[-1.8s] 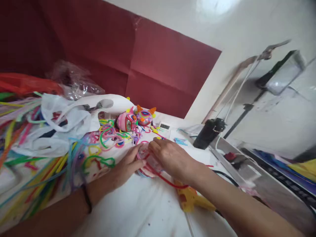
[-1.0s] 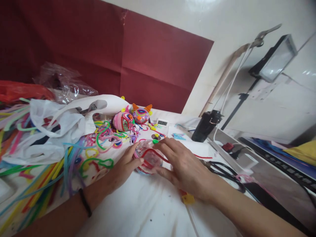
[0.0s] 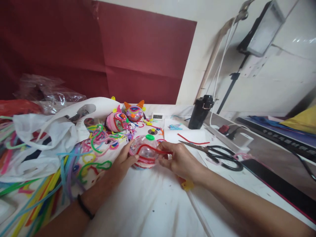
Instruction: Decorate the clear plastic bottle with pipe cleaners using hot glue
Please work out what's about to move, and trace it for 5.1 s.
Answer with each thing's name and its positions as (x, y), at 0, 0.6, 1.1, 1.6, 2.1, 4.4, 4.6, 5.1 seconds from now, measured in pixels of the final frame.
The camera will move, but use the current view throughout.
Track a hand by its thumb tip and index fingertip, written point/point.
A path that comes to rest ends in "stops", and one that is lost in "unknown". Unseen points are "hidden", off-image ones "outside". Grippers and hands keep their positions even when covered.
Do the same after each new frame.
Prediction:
right hand: (160, 160)/(159, 159) (158, 158)/(159, 158) (159, 158)/(159, 156) (159, 158)/(161, 154) (156, 158)/(156, 137) (157, 160)/(151, 142) stops

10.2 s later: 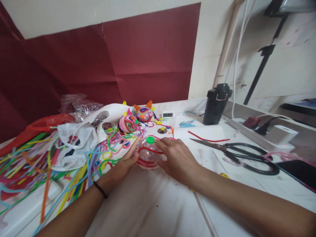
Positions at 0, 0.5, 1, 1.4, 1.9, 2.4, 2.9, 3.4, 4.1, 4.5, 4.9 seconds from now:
left hand: (139, 151)/(140, 137) (139, 152)/(141, 138) (138, 153)/(141, 138) (137, 152)/(141, 137) (152, 164)/(141, 136) (150, 161)/(140, 138) stops
right hand: (158, 159)/(154, 144) (158, 160)/(153, 145) (157, 160)/(152, 140) (156, 160)/(151, 141) (155, 159)/(149, 143) (157, 161)/(149, 141) (160, 160)/(150, 144) (159, 157)/(150, 142) (159, 159)/(152, 142) (158, 162)/(153, 140) (181, 152)/(177, 145)

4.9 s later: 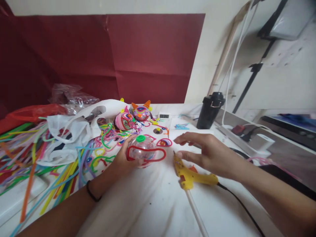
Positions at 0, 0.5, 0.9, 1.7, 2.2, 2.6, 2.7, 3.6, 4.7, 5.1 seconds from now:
red pipe cleaner loop: (146, 153) (145, 153) (146, 153) (147, 154) (149, 154) (148, 154) (149, 155) (150, 159) stops
yellow hot glue gun: (189, 176) (186, 174) (185, 174) (188, 164) (184, 162) (184, 160) (185, 161) (184, 166) (187, 164) (188, 163)
right hand: (178, 153)/(174, 145) (201, 183)/(186, 166) (197, 184)/(183, 166) (178, 168)/(178, 179) (171, 167)/(178, 178) (171, 169)/(174, 154) (171, 172)/(174, 153) (169, 173)/(171, 154) (171, 169)/(175, 155) (172, 168)/(176, 154)

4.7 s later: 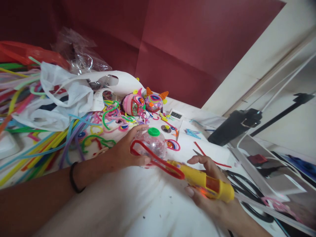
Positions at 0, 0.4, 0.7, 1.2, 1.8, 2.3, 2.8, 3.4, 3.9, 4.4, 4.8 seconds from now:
red pipe cleaner loop: (157, 159) (157, 157) (157, 156) (156, 154) (154, 153) (154, 152) (153, 149) (151, 147) (150, 146) stops
yellow hot glue gun: (205, 184) (206, 182) (206, 181) (204, 179) (195, 195) (187, 201) (190, 204) stops
left hand: (150, 161)/(146, 128) (149, 161)/(147, 127) (149, 161)/(147, 128) (150, 160)/(147, 128) (151, 158)/(146, 127) (150, 156)/(145, 126) (151, 156)/(145, 125) (150, 154)/(145, 126) (152, 155)/(145, 125) (153, 155)/(146, 124) (150, 156)/(146, 123)
right hand: (184, 184)/(189, 165) (185, 182)/(191, 165) (186, 182)/(192, 165) (186, 184)/(193, 166) (194, 199)/(190, 177) (186, 193)/(181, 175) (170, 158)/(172, 166) (163, 153)/(169, 159) (162, 153)/(168, 156) (162, 152)/(164, 140) (161, 152)/(163, 142)

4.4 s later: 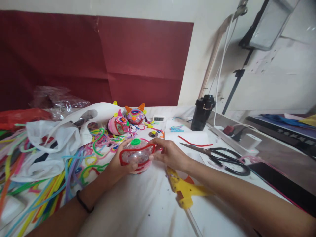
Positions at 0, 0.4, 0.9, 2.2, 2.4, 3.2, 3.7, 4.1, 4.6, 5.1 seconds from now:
left hand: (139, 163)/(132, 139) (137, 164)/(131, 139) (136, 177)/(132, 139) (138, 175)/(131, 139) (138, 174)/(132, 138) (135, 179)/(132, 137) (133, 173)/(132, 137) (135, 164)/(133, 140) (137, 160)/(134, 142) (138, 160)/(134, 142)
right hand: (149, 157)/(148, 147) (147, 158)/(148, 149) (147, 158)/(148, 148) (147, 160)/(148, 154) (146, 159)/(149, 154) (145, 160)/(148, 153) (146, 160)/(148, 152) (147, 161)/(147, 152) stops

